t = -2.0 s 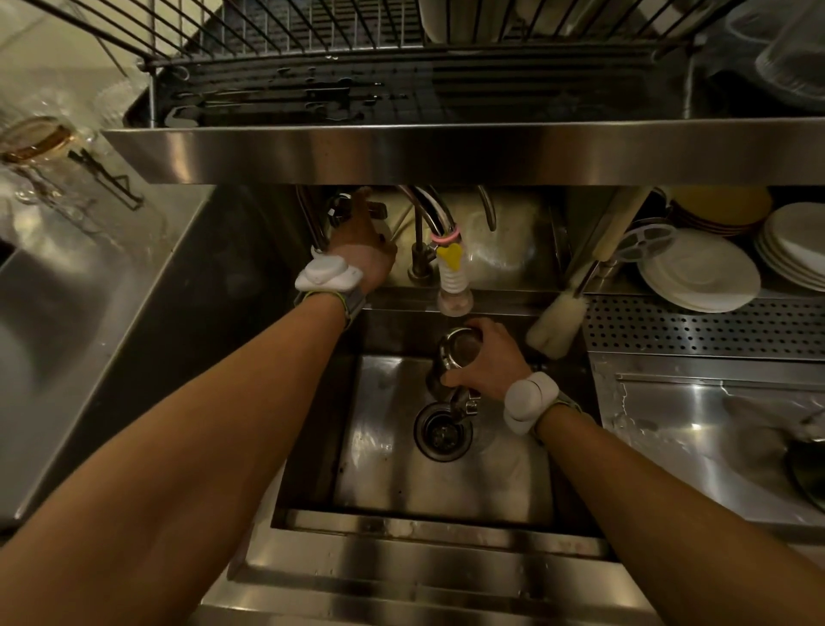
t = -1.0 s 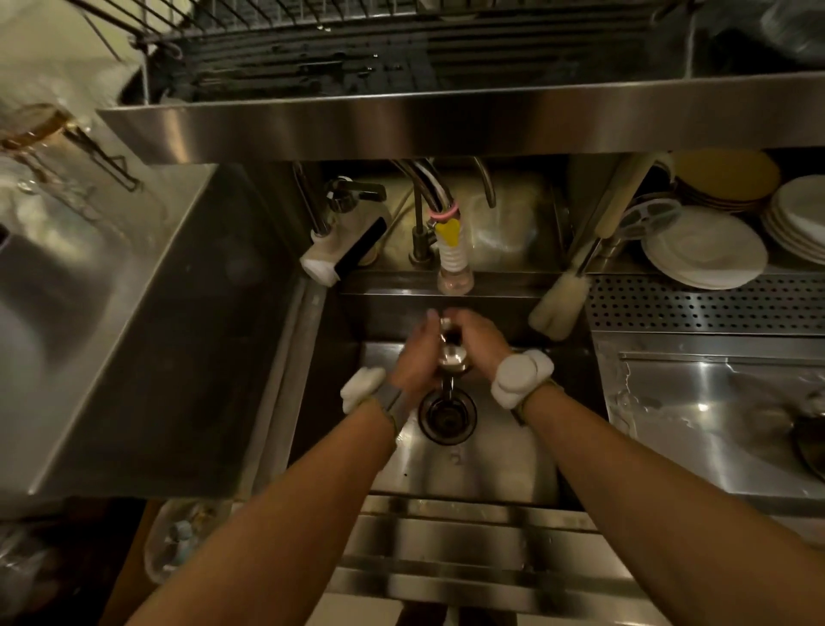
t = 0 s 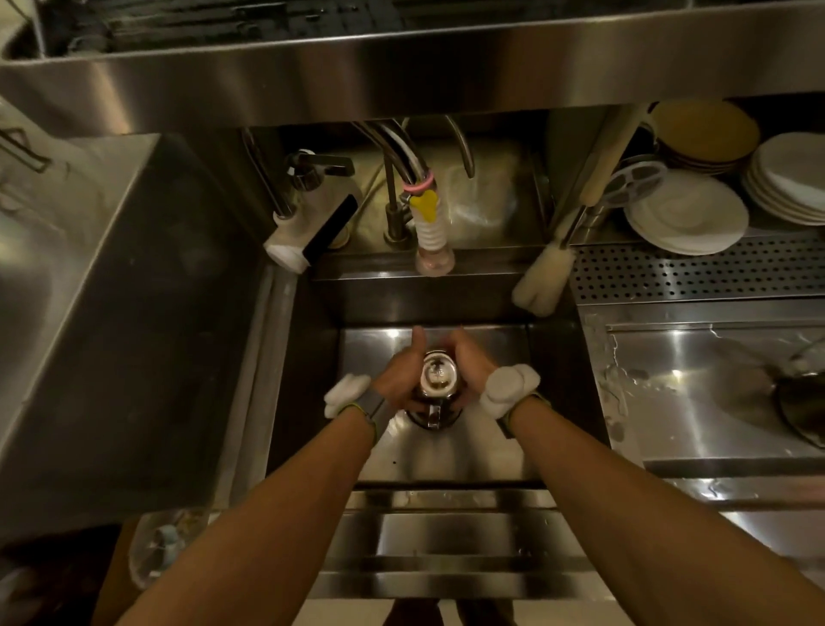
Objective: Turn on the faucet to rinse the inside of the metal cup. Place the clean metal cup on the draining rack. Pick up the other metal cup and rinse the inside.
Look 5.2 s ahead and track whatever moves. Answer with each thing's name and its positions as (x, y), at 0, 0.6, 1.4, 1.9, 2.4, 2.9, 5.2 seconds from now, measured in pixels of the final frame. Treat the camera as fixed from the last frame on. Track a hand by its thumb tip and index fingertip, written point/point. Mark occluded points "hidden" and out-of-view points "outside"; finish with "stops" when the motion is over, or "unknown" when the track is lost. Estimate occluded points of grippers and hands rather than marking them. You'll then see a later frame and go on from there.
small steel cup with handle: (438, 381) (550, 310) (695, 348) (695, 347) (684, 342) stops
large steel cup with handle: (802, 407) (802, 407) (802, 407) (802, 407) (790, 375) (766, 345) (436, 317)
left hand: (422, 320)/(445, 351) (540, 256)/(534, 299) (697, 288)/(677, 335) (705, 275)/(651, 323) outside outside unknown
right hand: (437, 334)/(423, 349) (560, 281)/(545, 294) (708, 295)/(692, 330) (723, 300)/(700, 331) outside outside (418, 330)/(438, 271)

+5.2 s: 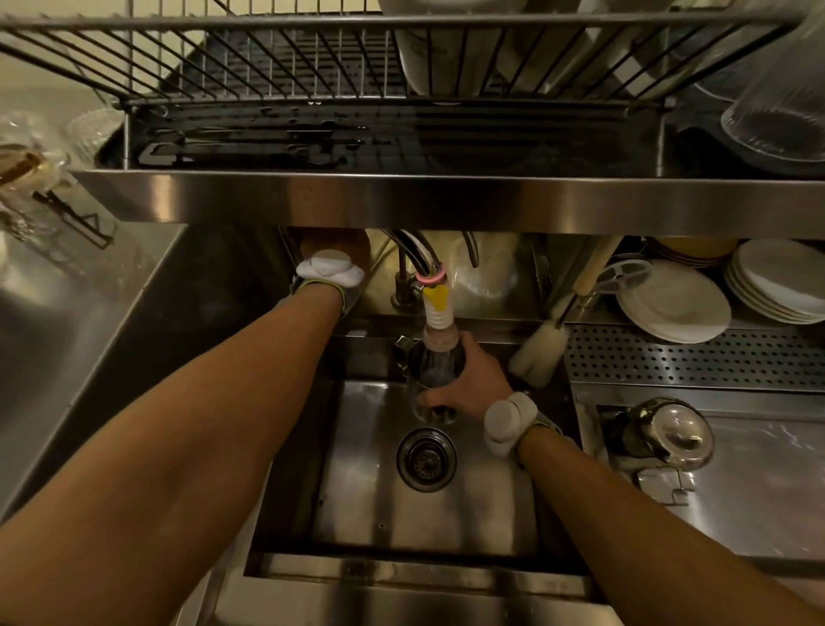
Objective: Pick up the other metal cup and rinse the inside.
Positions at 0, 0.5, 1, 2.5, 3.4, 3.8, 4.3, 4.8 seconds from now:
large steel cup with handle: (436, 378) (435, 382) (445, 372) (434, 376) (432, 372) (427, 370) (421, 373) (385, 371)
right hand: (417, 399)/(441, 342) (418, 403)/(445, 342) (424, 391)/(445, 329) (424, 393)/(435, 334) (426, 390)/(438, 327) (432, 389)/(440, 321) (438, 409)/(444, 333) (453, 415)/(469, 340)

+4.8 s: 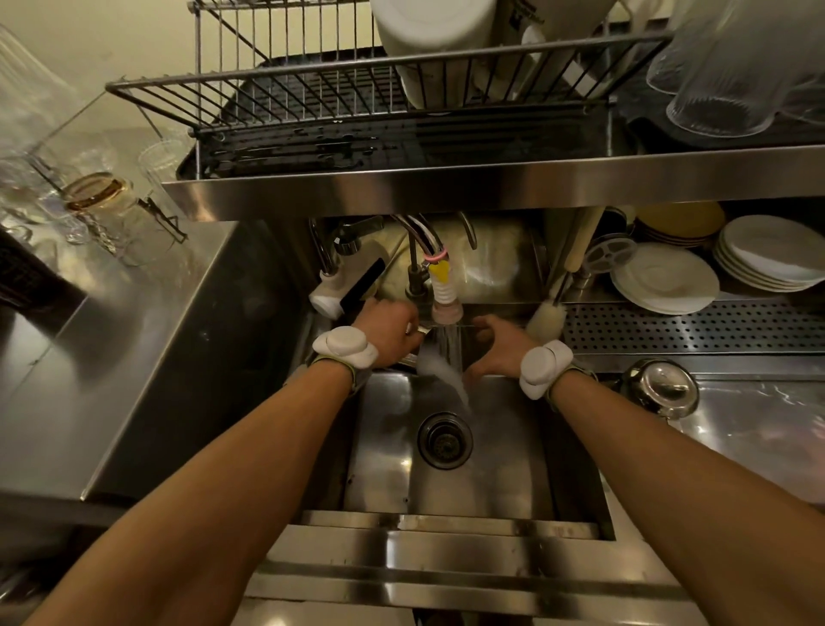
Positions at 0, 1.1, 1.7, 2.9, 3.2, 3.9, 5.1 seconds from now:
large steel cup with handle: (402, 346) (452, 350) (444, 344) (442, 344) (441, 348) (443, 351) (383, 329)
left hand: (421, 327)/(413, 324) (423, 330)/(424, 343) (389, 323)/(397, 336) (375, 316)/(385, 332) (380, 311)/(388, 331) (400, 311)/(405, 330) (416, 328)/(402, 334)
right hand: (463, 380)/(475, 318) (448, 375)/(464, 308) (434, 365)/(452, 309) (437, 364)/(448, 310) (436, 366)/(446, 313) (436, 367)/(445, 317) (467, 385)/(481, 333)

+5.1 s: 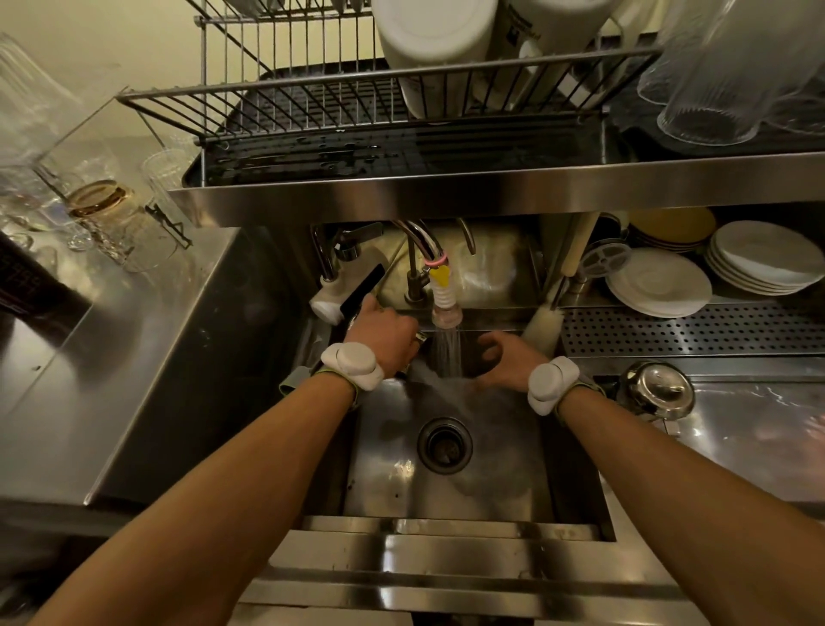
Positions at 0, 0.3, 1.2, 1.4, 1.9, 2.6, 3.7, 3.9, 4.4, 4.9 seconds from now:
large steel cup with handle: (384, 333) (379, 327) (451, 342) (454, 345) (443, 349) (455, 355) (423, 356) (404, 349) (387, 309) (442, 366)
left hand: (416, 333)/(402, 339) (417, 327)/(404, 332) (379, 321)/(392, 342) (378, 318)/(387, 341) (373, 313)/(382, 336) (372, 315)/(380, 340) (424, 335)/(413, 343) (422, 338)/(407, 340) (418, 339)/(414, 334) (424, 338)/(426, 353)
right hand: (467, 389)/(480, 337) (469, 385)/(480, 334) (433, 364)/(455, 314) (436, 362)/(457, 312) (432, 372)/(445, 321) (445, 369)/(456, 318) (465, 390)/(481, 339) (465, 389)/(482, 341) (467, 387)/(481, 349) (458, 389)/(477, 323)

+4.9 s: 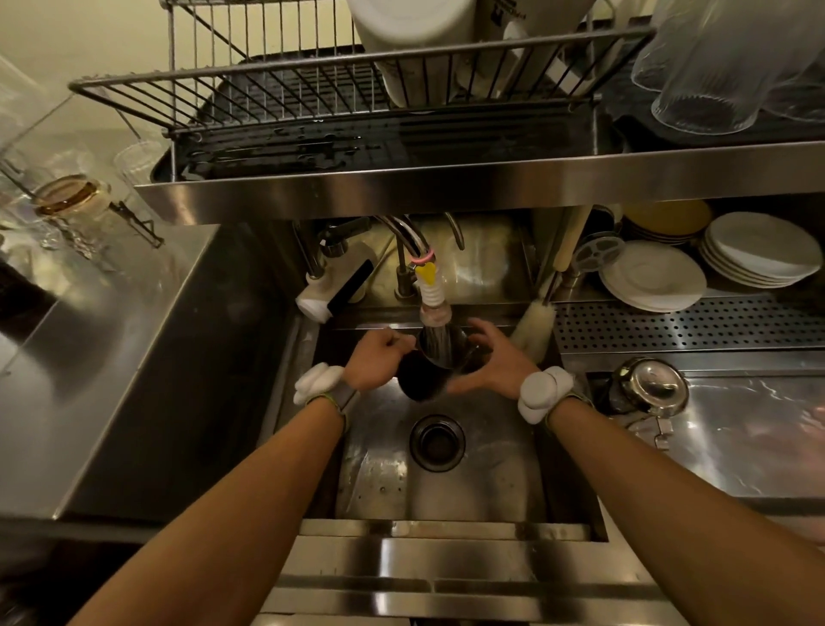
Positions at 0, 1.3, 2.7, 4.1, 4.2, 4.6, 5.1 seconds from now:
large steel cup with handle: (432, 365) (438, 353) (452, 372) (438, 368) (435, 369) (427, 370) (428, 363)
left hand: (413, 338)/(415, 353) (391, 333)/(395, 354) (408, 339)/(425, 367) (449, 346)/(425, 357) (443, 345)/(432, 366) (435, 356)/(430, 372) (410, 341)/(416, 357)
right hand: (447, 390)/(468, 321) (425, 373)/(444, 318) (439, 377)/(464, 352) (446, 349)/(447, 355) (438, 351)/(445, 353) (437, 343)/(426, 351) (462, 334)/(458, 341)

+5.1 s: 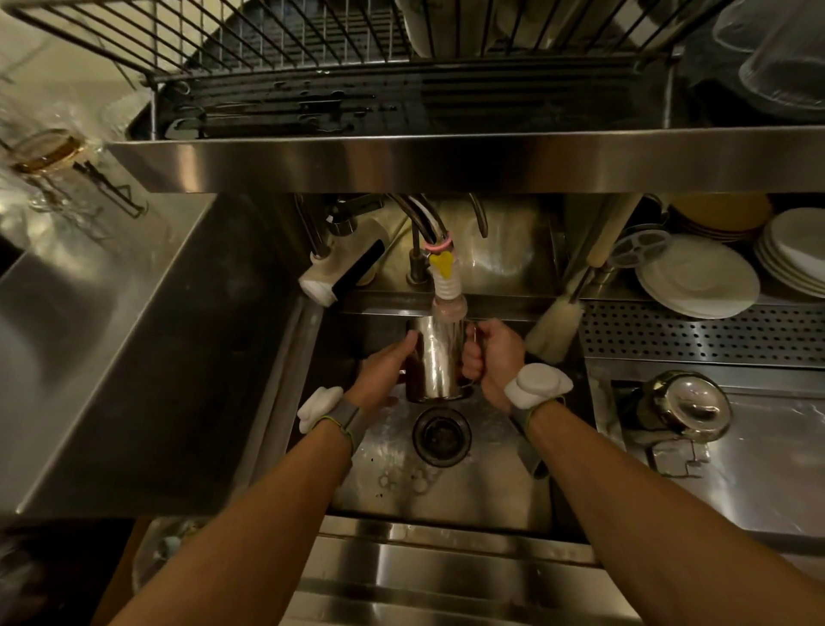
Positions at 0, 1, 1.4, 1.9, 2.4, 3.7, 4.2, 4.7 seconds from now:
large steel cup with handle: (436, 359) (455, 354) (439, 357) (447, 371) (449, 366) (439, 364) (434, 364) (434, 390)
left hand: (418, 334)/(423, 351) (369, 327)/(393, 356) (389, 334)/(412, 359) (438, 335)/(434, 347) (434, 321)/(441, 347) (379, 333)/(391, 371) (389, 344)/(393, 368) (434, 354)/(433, 343)
right hand: (476, 330)/(471, 338) (425, 378)/(471, 326) (419, 376)/(456, 326) (437, 330)/(451, 355) (459, 325)/(446, 352) (415, 387)/(453, 331) (416, 391)/(451, 333) (433, 354)/(439, 348)

